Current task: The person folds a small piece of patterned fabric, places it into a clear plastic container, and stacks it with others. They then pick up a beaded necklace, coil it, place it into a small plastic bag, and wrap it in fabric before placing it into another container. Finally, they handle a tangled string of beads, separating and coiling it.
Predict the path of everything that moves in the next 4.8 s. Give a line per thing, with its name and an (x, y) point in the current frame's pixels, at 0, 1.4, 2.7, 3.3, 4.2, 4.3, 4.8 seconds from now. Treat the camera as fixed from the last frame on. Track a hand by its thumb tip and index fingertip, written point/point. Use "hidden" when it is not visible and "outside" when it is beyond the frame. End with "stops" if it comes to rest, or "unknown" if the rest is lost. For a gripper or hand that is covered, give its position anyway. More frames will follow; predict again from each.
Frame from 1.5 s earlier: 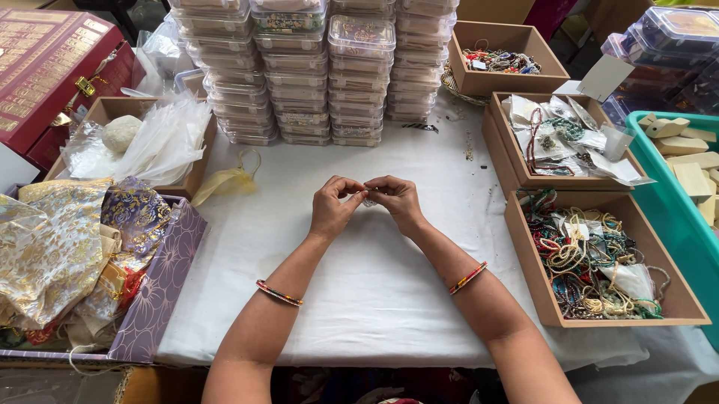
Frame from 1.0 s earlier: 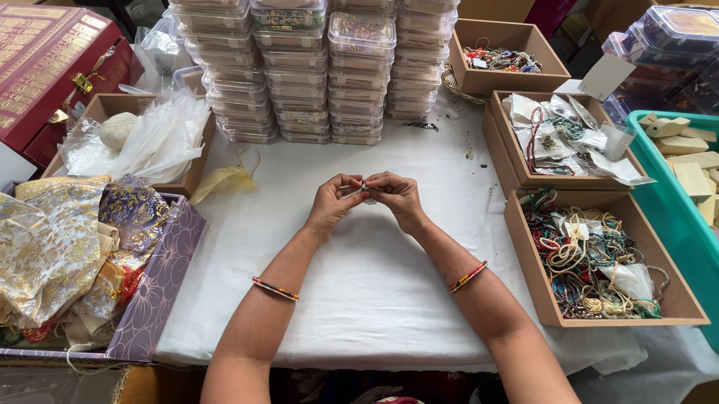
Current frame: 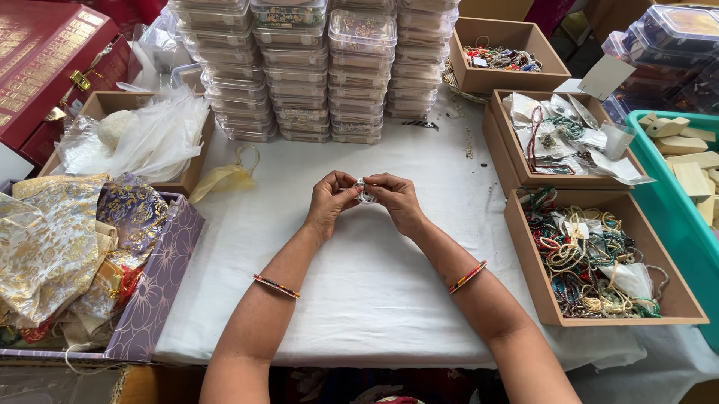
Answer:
white beaded necklace: (365, 192) (346, 185) (360, 193) stops
left hand: (359, 187)/(354, 184) (345, 180)/(340, 178) (353, 182)/(358, 182) (355, 185)/(356, 182) (358, 191)/(357, 185) stops
right hand: (371, 185)/(365, 181) (356, 212)/(350, 211) (364, 186)/(363, 183) (364, 188)/(363, 184) (370, 180)/(362, 171) (366, 184)/(357, 176) (362, 188)/(358, 182)

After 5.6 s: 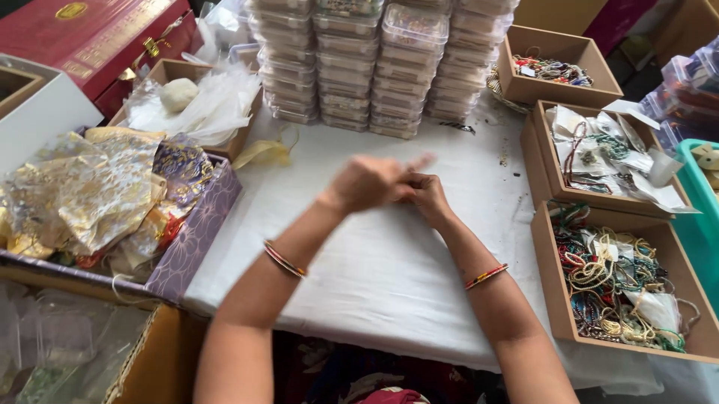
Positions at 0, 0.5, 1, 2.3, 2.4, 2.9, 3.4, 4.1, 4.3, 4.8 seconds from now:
white beaded necklace: (393, 192) (392, 196) (395, 196) (393, 199) (395, 194) (422, 168) (421, 172) (421, 172) (417, 171) (410, 181)
small clear plastic bag: hidden hidden hidden (283, 106) (316, 118) (336, 185) (344, 184) (367, 187) (366, 195) (346, 159)
left hand: (399, 174)/(411, 147) (140, 156)/(108, 141) (160, 102)/(147, 91) (271, 81)/(287, 86) (299, 90)/(314, 92) (316, 141)/(308, 126) (344, 196)/(357, 163) (372, 168)/(368, 158) (388, 177)/(365, 178) (380, 192)/(380, 187)
right hand: (397, 185)/(395, 181) (396, 187)/(392, 182) (398, 188)/(393, 182) (397, 190)/(393, 184) (400, 183)/(397, 178) (430, 162)/(429, 157) (428, 166)/(427, 160) (426, 167)/(425, 161) (424, 165)/(423, 158) (417, 174)/(414, 169)

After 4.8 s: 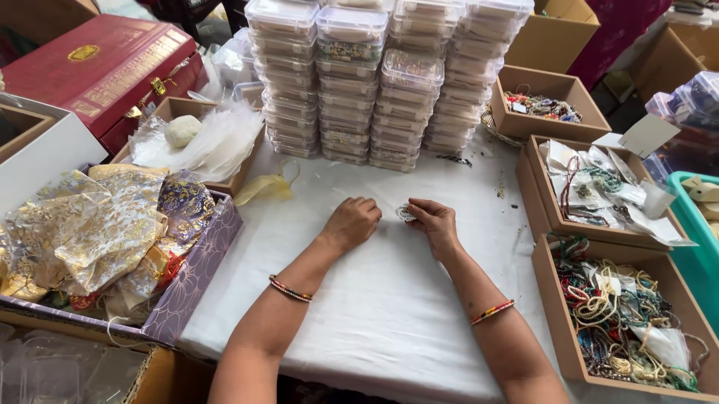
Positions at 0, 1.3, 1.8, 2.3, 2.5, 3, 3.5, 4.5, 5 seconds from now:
small clear plastic bag: (343, 191) (349, 189) (349, 187) (340, 193) (344, 192) (353, 191) (354, 192) (387, 198) (407, 193)
left hand: (376, 224)/(376, 219) (387, 205)/(389, 202) (391, 206)/(387, 190) (375, 198)/(382, 199) (384, 200)/(396, 193) (400, 210)/(404, 207) (395, 234)/(405, 211) (393, 206)/(403, 190) (399, 200)/(387, 164)
right hand: (412, 207)/(410, 201) (412, 206)/(408, 199) (409, 206)/(406, 199) (404, 206)/(403, 197) (400, 209)/(399, 200) (403, 213)/(398, 207) (413, 211)/(419, 205) (424, 194)/(424, 187) (424, 183)/(431, 178)

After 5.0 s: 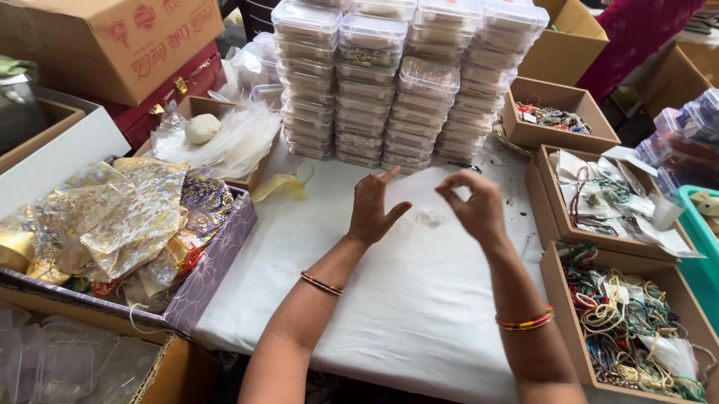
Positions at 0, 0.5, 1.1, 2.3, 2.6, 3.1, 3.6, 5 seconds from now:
white beaded necklace: (427, 218) (412, 206) (396, 245) (393, 220) (392, 218) (392, 208) (418, 224) (419, 222)
small clear plastic bag: (418, 200) (421, 169) (419, 220) (424, 211) (423, 213) (426, 202) (434, 203) (418, 203)
left hand: (411, 206)/(400, 171) (391, 204)/(411, 186) (391, 196)/(394, 189) (394, 198)/(404, 197) (390, 196)/(402, 194) (388, 196)/(394, 195) (416, 212)/(413, 200) (409, 206)/(410, 209)
right hand: (436, 190)/(443, 185) (460, 150)/(469, 148) (446, 215)/(446, 203) (453, 208)/(452, 204) (458, 207)/(455, 203) (473, 197)/(474, 193) (428, 212)/(425, 209) (422, 221)/(424, 220)

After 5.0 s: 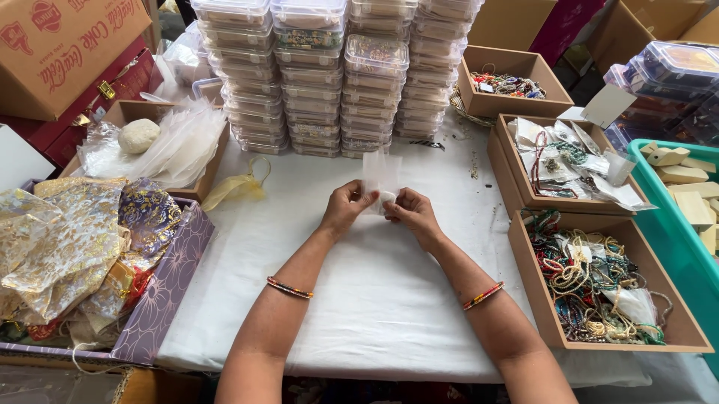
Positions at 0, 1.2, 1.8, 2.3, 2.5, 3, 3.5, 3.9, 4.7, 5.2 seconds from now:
small clear plastic bag: (381, 185) (378, 209) (368, 202) (376, 199) (377, 201) (375, 212) (374, 215) (379, 212) (370, 210) (371, 209)
gold patterned fabric pouch: (81, 214) (81, 214) (81, 214) (81, 214) (81, 214) (81, 214) (81, 214) (81, 214) (73, 232) (101, 194)
left hand: (371, 189)/(373, 191) (364, 199)/(376, 194) (359, 192)/(366, 192) (372, 188)/(372, 188) (373, 190)/(371, 186) (358, 201)/(368, 205) (361, 204)/(366, 212) (372, 209)/(379, 187) (118, 206)/(97, 186) (101, 148)/(109, 145)
right hand: (387, 203)/(389, 202) (397, 209)/(391, 200) (377, 215)/(374, 198) (381, 202)/(381, 185) (382, 201)/(383, 183) (382, 210)/(384, 203) (380, 223)/(378, 213) stops

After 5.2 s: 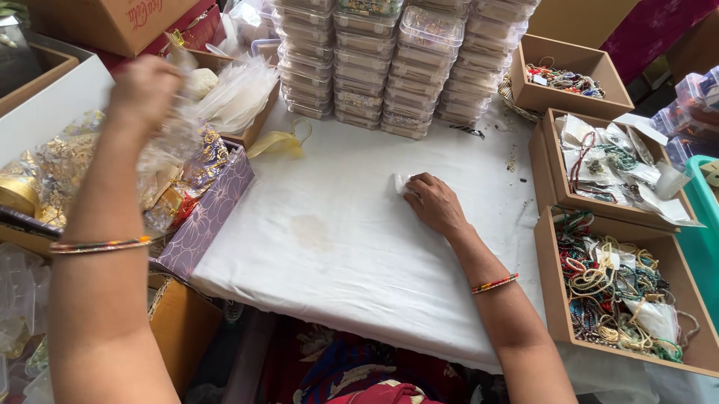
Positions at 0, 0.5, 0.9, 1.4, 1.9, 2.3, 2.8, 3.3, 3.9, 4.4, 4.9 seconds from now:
small clear plastic bag: (400, 183) (403, 184) (413, 176) (428, 161) (392, 192) (395, 185) (397, 189) (397, 183) (404, 177) hidden hidden
gold patterned fabric pouch: (169, 123) (400, 144) (364, 159) (357, 151) (355, 153) (359, 154) (367, 150) (360, 151) (354, 155) (361, 159) (358, 159)
left hand: (175, 83)/(181, 81) (377, 148)/(379, 148) (377, 206)/(377, 176) (390, 187)/(387, 181) (387, 174)/(388, 166) (394, 184)/(395, 173) (385, 184)/(404, 172) (386, 190)/(408, 172) (391, 197)/(386, 194) (389, 204)/(386, 202) (392, 183)/(396, 174)
right hand: (407, 195)/(408, 186) (407, 196)/(408, 186) (413, 189)/(415, 183) (438, 166)/(441, 160) (404, 194)/(400, 191) (409, 189)/(406, 183) (418, 190)/(409, 188) (403, 195)/(397, 185) (400, 190)/(398, 183) (399, 203)/(397, 200) (396, 202)/(394, 196)

